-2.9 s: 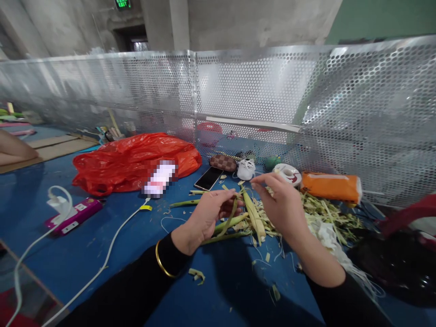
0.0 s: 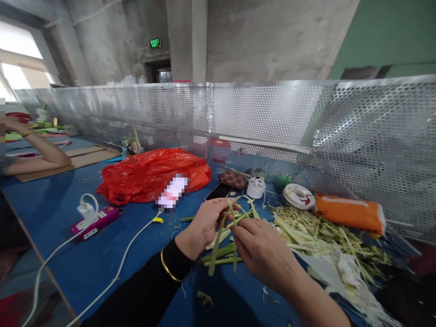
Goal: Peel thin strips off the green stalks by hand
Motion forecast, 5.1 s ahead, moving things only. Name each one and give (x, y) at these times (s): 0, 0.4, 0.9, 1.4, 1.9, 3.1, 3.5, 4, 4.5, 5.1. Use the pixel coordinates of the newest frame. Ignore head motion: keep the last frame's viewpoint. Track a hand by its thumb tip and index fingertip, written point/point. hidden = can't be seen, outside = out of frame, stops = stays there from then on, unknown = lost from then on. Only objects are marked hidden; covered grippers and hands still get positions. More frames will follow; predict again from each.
thin green stalk with peeling strips: (232, 212) (233, 207) (249, 212) (252, 213) (255, 213) (249, 213) (254, 213) stops
right hand: (239, 236)/(233, 239) (237, 234)/(231, 235) (258, 215)/(252, 217) (256, 210)/(255, 219) (258, 210)/(257, 219) (257, 212)/(250, 214) (256, 209)/(255, 217) (252, 208)/(255, 216) (259, 205)/(255, 206) (274, 196)/(269, 197)

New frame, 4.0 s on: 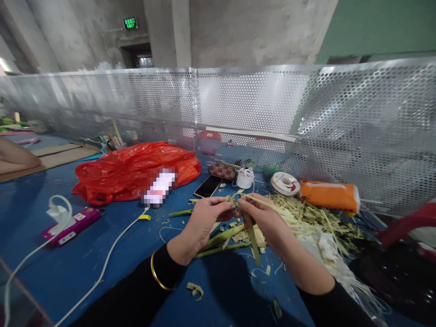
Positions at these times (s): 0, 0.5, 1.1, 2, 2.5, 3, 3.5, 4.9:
thin green stalk with peeling strips: (237, 203) (237, 203) (238, 202) (237, 204) (234, 206) (236, 209) (249, 224) (243, 212)
left hand: (237, 205)/(236, 204) (237, 207)/(234, 207) (237, 207)/(233, 202) (232, 206)/(225, 202) (234, 211)/(225, 198) (238, 220)/(236, 193) (245, 240)/(247, 246) (243, 212)/(240, 220)
right hand: (237, 199)/(240, 206) (244, 195)/(241, 197) (258, 185)/(254, 187) (246, 204)/(247, 209) (241, 207)/(241, 210) (239, 210)/(241, 217) (257, 187)/(258, 197) (246, 202)/(245, 209)

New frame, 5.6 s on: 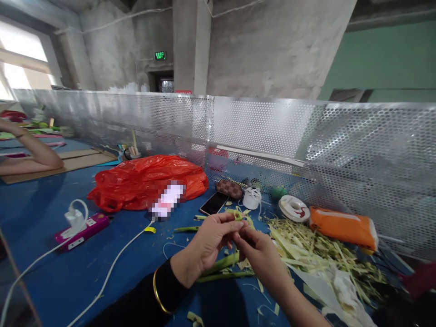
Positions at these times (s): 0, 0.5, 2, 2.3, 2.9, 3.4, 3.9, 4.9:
thin green stalk with peeling strips: (236, 217) (238, 223) (246, 227) (248, 229) (250, 246) (250, 234) (249, 232) (236, 216)
left hand: (247, 225)/(245, 224) (245, 221)/(242, 220) (249, 226)/(247, 233) (251, 227)/(246, 237) (258, 247)/(257, 252) (258, 244)/(251, 254) (251, 229)/(250, 238) (241, 217)/(242, 213)
right hand: (234, 233)/(234, 244) (239, 251)/(245, 263) (257, 222)/(251, 217) (253, 225)/(250, 230) (245, 231)/(246, 241) (249, 227)/(250, 232) (252, 229)/(249, 229) (238, 233)/(235, 238)

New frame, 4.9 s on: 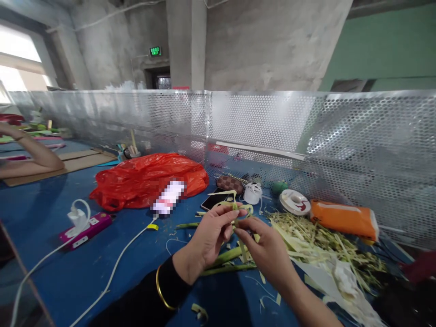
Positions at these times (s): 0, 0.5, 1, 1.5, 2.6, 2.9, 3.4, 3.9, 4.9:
thin green stalk with peeling strips: (236, 211) (238, 218) (236, 216) (242, 219) (245, 223) (246, 227) stops
left hand: (241, 212)/(242, 207) (243, 213)/(244, 210) (238, 209)/(241, 208) (246, 217)/(244, 217) (254, 234)/(249, 242) (257, 246)/(257, 252) (255, 243)/(255, 254) (254, 250)/(254, 260) (256, 230)/(255, 242)
right hand: (239, 227)/(235, 232) (238, 232)/(240, 247) (250, 221)/(249, 229) (248, 223)/(248, 229) (249, 218)/(255, 231) (254, 219)/(259, 227) (248, 225)/(248, 231) (248, 226)/(248, 232) (252, 213)/(253, 224)

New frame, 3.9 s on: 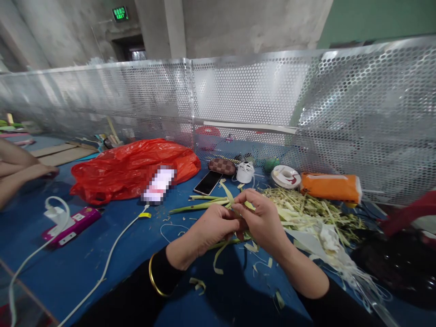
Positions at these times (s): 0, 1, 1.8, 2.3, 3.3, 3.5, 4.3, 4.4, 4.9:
thin green stalk with peeling strips: (235, 208) (238, 206) (233, 200) (231, 199) (230, 197) (228, 198) (241, 206) (240, 199) (227, 201)
left hand: (243, 226)/(243, 235) (245, 207)/(245, 219) (239, 201)/(238, 207) (234, 196)/(235, 201) (231, 196)/(231, 196) (231, 195)/(231, 197) (239, 207)/(239, 213) (234, 205)/(236, 209) (225, 192)/(229, 200)
right hand: (237, 204)/(237, 210) (240, 192)/(242, 203) (241, 200)/(244, 207) (246, 193)/(243, 198) (239, 197)/(237, 198) (236, 200)/(235, 203) (245, 188)/(246, 196) (249, 187)/(247, 192) (233, 200)/(232, 204)

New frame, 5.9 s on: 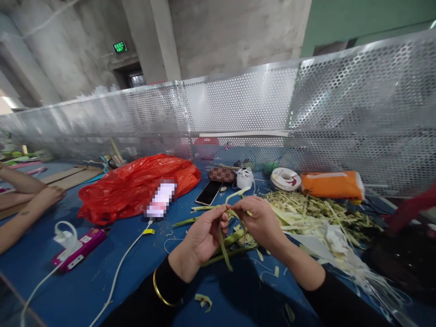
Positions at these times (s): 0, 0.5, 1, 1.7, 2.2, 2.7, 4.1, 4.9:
thin green stalk with peeling strips: (226, 208) (229, 207) (233, 208) (239, 212) (235, 220) (221, 219) (234, 215) (228, 214)
left hand: (226, 206)/(228, 208) (227, 204)/(230, 206) (233, 208)/(233, 209) (237, 216)/(238, 216) (243, 239)/(248, 240) (225, 206)/(226, 210) (233, 212)/(233, 215) (229, 213)/(230, 213)
right hand: (236, 208)/(232, 217) (240, 203)/(235, 207) (236, 206)/(237, 214) (240, 202)/(245, 214) (229, 218)/(235, 222) (230, 235)/(221, 235) (238, 209)/(242, 219) (238, 218)/(227, 221)

